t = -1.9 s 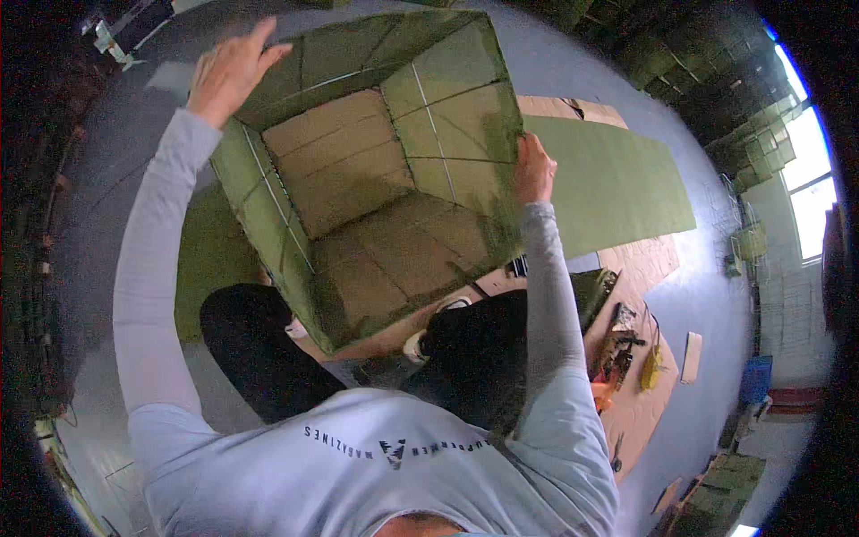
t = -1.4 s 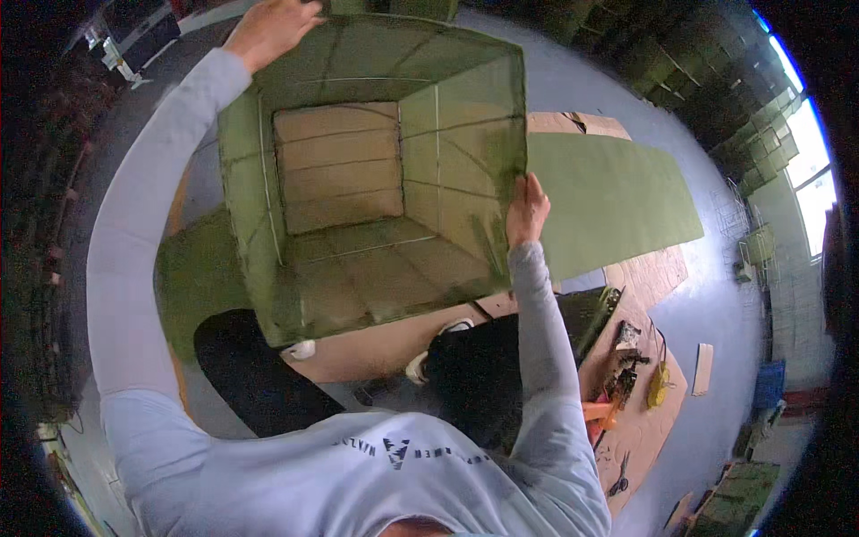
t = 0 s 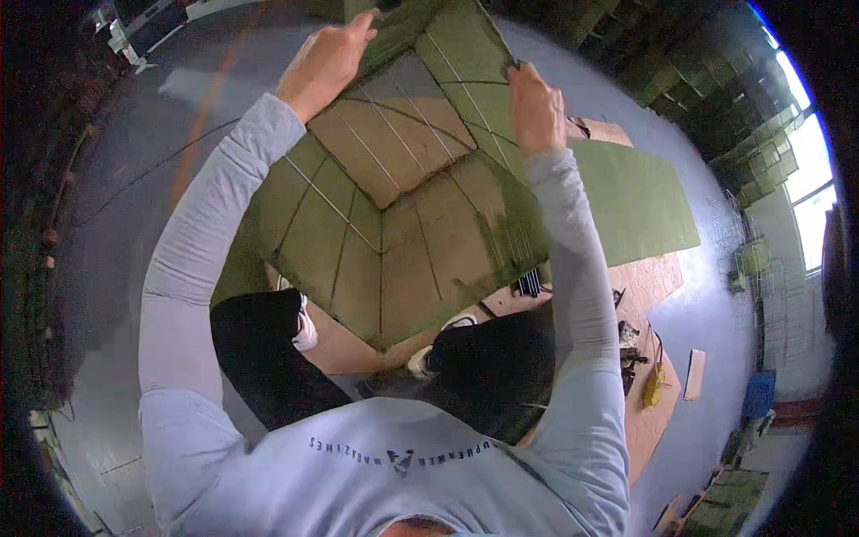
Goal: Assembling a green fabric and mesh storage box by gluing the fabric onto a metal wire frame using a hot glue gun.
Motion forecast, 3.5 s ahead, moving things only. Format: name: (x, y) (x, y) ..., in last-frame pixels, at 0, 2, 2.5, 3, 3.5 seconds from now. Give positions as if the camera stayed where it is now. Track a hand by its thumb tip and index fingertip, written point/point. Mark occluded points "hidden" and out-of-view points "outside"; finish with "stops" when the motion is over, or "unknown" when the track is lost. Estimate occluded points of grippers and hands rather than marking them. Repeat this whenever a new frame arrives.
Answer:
green mesh wire-frame box: (400, 181) (368, 217) (375, 211) (373, 217) (369, 220)
left hand: (370, 36)/(373, 12) (215, 205)/(208, 208) (225, 179)/(218, 198) (221, 169)/(207, 182) (229, 201)/(221, 217)
right hand: (513, 80)/(519, 83) (513, 79)/(531, 70) (519, 89)/(526, 89) (506, 102)/(515, 83) (505, 91)/(512, 96)

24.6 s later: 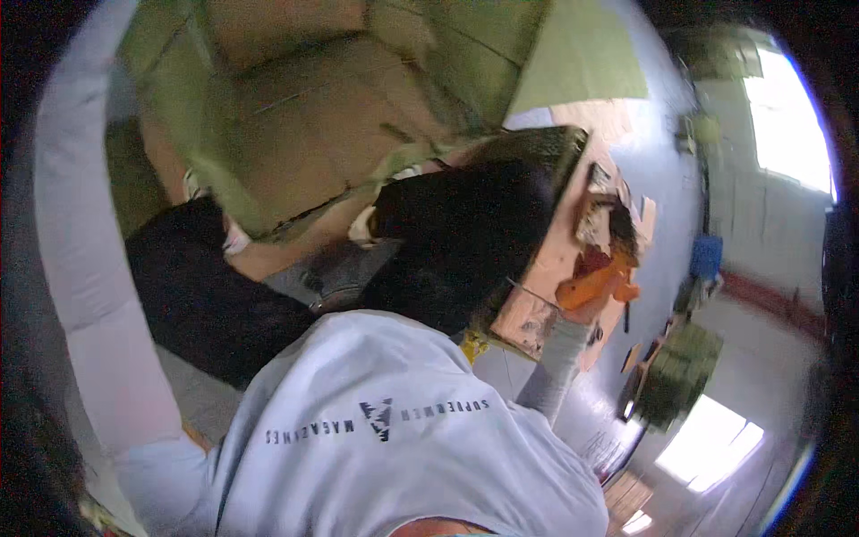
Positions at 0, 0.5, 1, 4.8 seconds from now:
green mesh wire-frame box: hidden hidden (295, 49) (265, 102)
orange hot glue gun: (595, 285) (575, 256) (543, 234) (568, 261)
right hand: (620, 282)/(605, 257) (601, 258)/(590, 242) (561, 218)/(565, 220) unknown

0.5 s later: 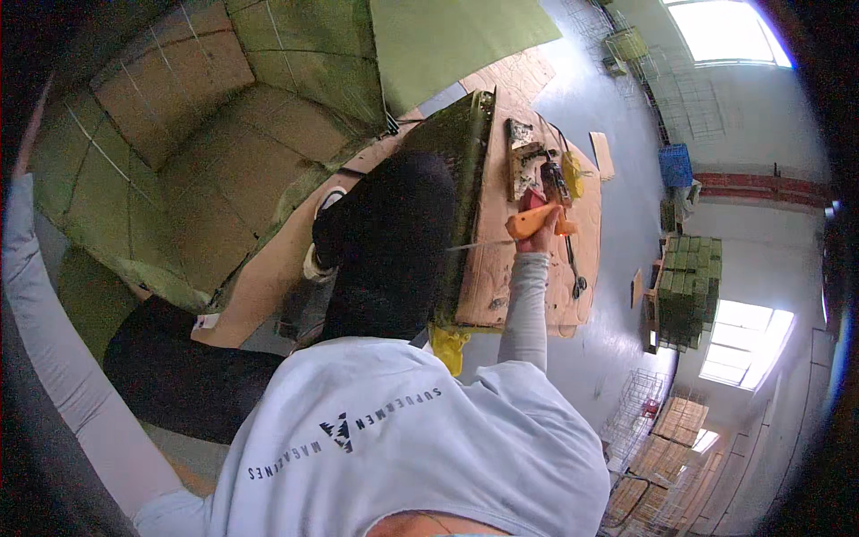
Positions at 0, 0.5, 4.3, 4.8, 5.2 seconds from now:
green mesh wire-frame box: hidden (186, 133) (177, 188) (198, 203) (163, 139)
orange hot glue gun: (537, 222) (499, 210) (507, 232) stops
right hand: (560, 215)/(545, 203) (509, 190)/(514, 190) unknown

